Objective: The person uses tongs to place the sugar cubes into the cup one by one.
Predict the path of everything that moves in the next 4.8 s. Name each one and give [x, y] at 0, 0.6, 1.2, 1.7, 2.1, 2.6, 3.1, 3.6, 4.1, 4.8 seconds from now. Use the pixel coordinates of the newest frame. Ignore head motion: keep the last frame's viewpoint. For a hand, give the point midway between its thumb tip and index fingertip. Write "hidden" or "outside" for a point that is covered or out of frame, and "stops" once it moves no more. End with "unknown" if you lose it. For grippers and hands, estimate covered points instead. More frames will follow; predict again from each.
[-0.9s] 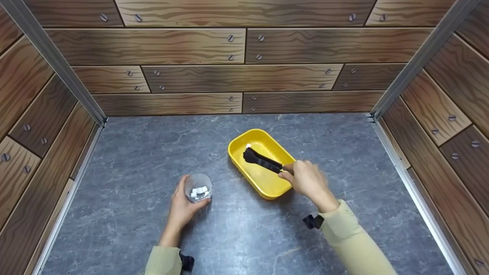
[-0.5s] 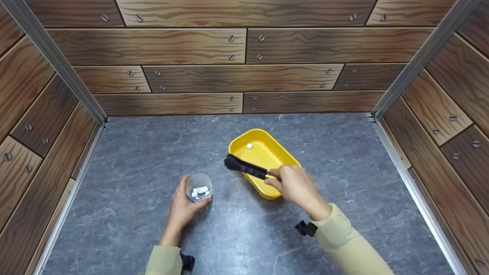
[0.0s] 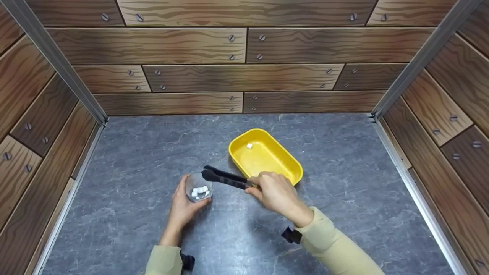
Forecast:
black tongs: [228, 179] [247, 166] [268, 154] [268, 152] [267, 150] [265, 150] [264, 150] [263, 150] [265, 151] [267, 150]
right hand: [257, 194] [269, 181] [286, 165] [285, 164] [284, 161] [280, 159] [278, 159] [278, 160] [280, 159] [285, 163]

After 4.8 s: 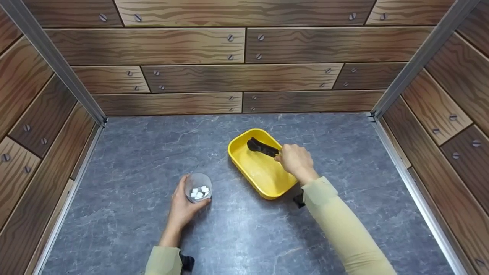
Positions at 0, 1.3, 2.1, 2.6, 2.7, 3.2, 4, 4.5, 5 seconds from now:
black tongs: [267, 150] [242, 169] [225, 180] [242, 170] [249, 167] [284, 160] [318, 163] [321, 168] [322, 170]
right hand: [284, 163] [268, 184] [252, 194] [266, 184] [272, 180] [302, 174] [331, 179] [334, 183] [335, 188]

